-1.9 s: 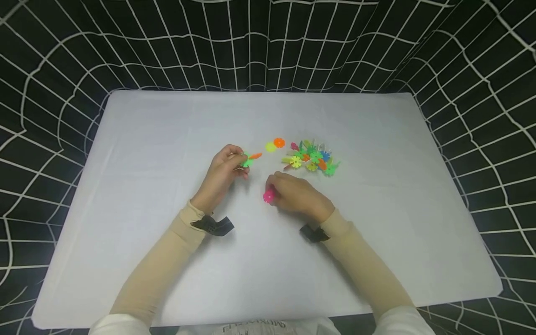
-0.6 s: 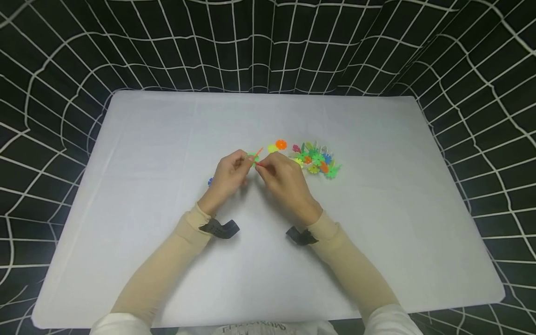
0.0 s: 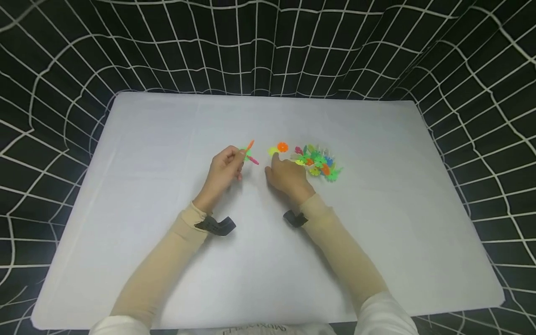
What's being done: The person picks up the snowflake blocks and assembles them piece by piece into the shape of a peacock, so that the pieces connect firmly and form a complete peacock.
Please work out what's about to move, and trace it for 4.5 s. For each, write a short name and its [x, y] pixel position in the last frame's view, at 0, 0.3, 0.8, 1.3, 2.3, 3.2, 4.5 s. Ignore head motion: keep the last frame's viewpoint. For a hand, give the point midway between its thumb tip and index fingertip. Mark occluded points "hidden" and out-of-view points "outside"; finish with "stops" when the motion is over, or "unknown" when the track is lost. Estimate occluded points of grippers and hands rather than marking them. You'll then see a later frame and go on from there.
green and orange snowflake block pair: [247, 151] [244, 147] [245, 151] [243, 151] [250, 157] [221, 133] [234, 143]
pink snowflake block: [254, 160] [251, 158] [251, 163] [248, 163] [254, 169] [230, 144] [246, 147]
yellow snowflake block: [274, 151] [264, 167] [263, 171] [262, 172] [264, 167] [240, 143] [253, 141]
dark blue snowflake block: hidden hidden hidden hidden hidden [214, 184] [257, 154]
left hand: [249, 155] [248, 153] [251, 154] [248, 153] [253, 160] [226, 137] [241, 148]
right hand: [276, 161] [272, 172] [269, 171] [265, 178] [267, 173] [219, 188] [258, 161]

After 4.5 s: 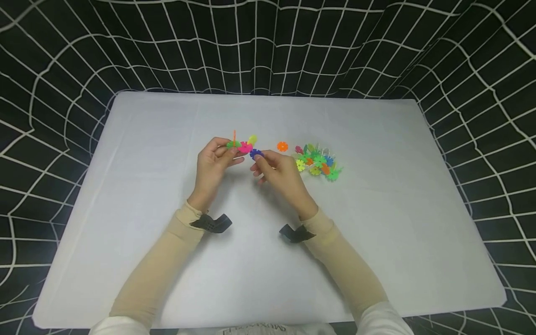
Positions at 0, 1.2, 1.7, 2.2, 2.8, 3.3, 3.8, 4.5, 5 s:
green and orange snowflake block pair: [234, 142] [243, 152] [232, 142] [237, 145] [237, 145] [236, 144] [249, 147] [240, 151] [245, 153]
pink snowflake block: [245, 147] [249, 161] [242, 149] [245, 153] [244, 154] [244, 153] [251, 161] [235, 164] [240, 166]
dark blue snowflake block: [255, 154] [256, 163] [250, 154] [252, 160] [252, 159] [251, 159] [257, 169] [233, 174] [239, 177]
multicolored snowflake block peacock: [317, 161] [317, 161] [317, 161] [310, 162] [310, 163] [309, 153] [285, 155] [268, 156] [269, 158]
red snowflake block: [290, 171] [290, 171] [290, 171] [290, 171] [292, 174] [292, 157] [292, 178] [271, 193] [272, 195]
left hand: [240, 147] [247, 157] [239, 146] [242, 150] [242, 149] [241, 149] [252, 153] [243, 153] [248, 156]
right hand: [258, 160] [259, 172] [315, 145] [315, 161] [320, 164] [314, 155] [292, 150] [275, 155] [276, 157]

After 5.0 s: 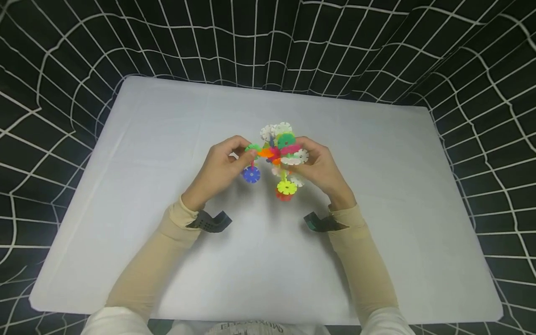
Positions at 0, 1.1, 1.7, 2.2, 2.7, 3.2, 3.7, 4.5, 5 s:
green and orange snowflake block pair: [259, 151] [260, 152] [269, 137] [286, 124] [281, 124] [280, 124] [299, 115] [285, 122] [284, 123]
pink snowflake block: [253, 164] [254, 165] [262, 146] [277, 129] [273, 129] [271, 128] [291, 119] hidden hidden
dark blue snowflake block: [251, 174] [253, 176] [259, 156] [270, 137] [267, 136] [264, 135] [283, 125] [275, 131] [273, 131]
multicolored snowflake block peacock: [283, 157] [283, 158] [288, 150] [298, 140] [292, 140] [288, 140] [304, 134] [294, 138] [293, 138]
red snowflake block: [284, 195] [287, 196] [279, 185] [283, 174] [276, 172] [268, 168] [258, 158] [270, 165] [269, 164]
left hand: [261, 153] [262, 155] [264, 149] [289, 171] [285, 172] [278, 168] [267, 161] [276, 164] [272, 166]
right hand: [289, 156] [288, 152] [300, 147] [313, 140] [306, 140] [302, 141] [318, 135] [306, 139] [304, 141]

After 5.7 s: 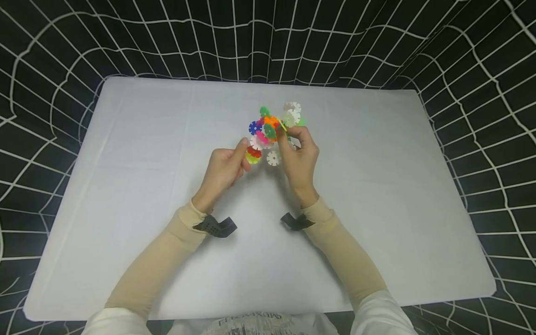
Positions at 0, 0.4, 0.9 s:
green and orange snowflake block pair: [266, 116] [258, 123] [296, 156]
pink snowflake block: hidden [249, 133] [289, 170]
dark blue snowflake block: [255, 128] [244, 141] [292, 187]
multicolored snowflake block peacock: [274, 132] [275, 137] [308, 155]
red snowflake block: [254, 152] [273, 160] [344, 179]
left hand: [252, 155] [223, 134] [220, 132]
right hand: [287, 131] [287, 132] [319, 133]

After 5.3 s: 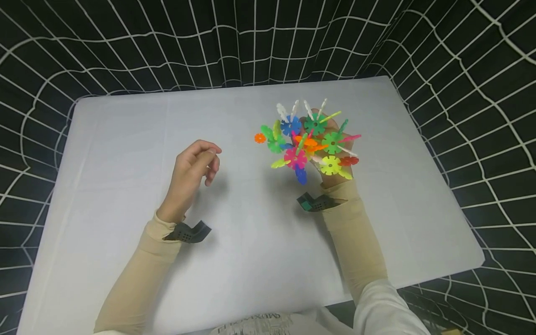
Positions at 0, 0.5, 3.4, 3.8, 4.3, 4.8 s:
green and orange snowflake block pair: [302, 143] [301, 142] hidden [275, 148] [265, 149] [297, 150]
pink snowflake block: [296, 158] [294, 157] hidden [270, 162] [262, 164] [290, 163]
yellow snowflake block: [279, 164] [278, 163] hidden [258, 164] [252, 163] [274, 167]
dark blue snowflake block: [301, 175] [299, 174] hidden [274, 176] [264, 175] [294, 181]
multicolored snowflake block peacock: [312, 142] [310, 142] hidden [297, 148] [289, 149] [310, 147]
orange snowflake block: [260, 139] [260, 139] [275, 105] [278, 120] [273, 123] [267, 118]
red snowflake block: [349, 161] [348, 160] hidden [330, 170] [316, 173] [346, 169]
left hand: [221, 153] [221, 152] [273, 108] [275, 126] [272, 130] [267, 121]

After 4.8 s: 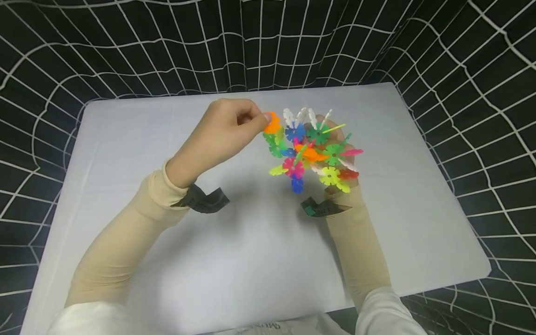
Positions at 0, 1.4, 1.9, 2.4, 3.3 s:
multicolored snowflake block peacock: [313, 152] hidden hidden hidden [256, 148]
orange snowflake block: [271, 123] [272, 139] [271, 140] [270, 141] [281, 137]
red snowflake block: [349, 174] hidden hidden hidden [232, 154]
left hand: [271, 125] [278, 137] [277, 143] [278, 137] [201, 108]

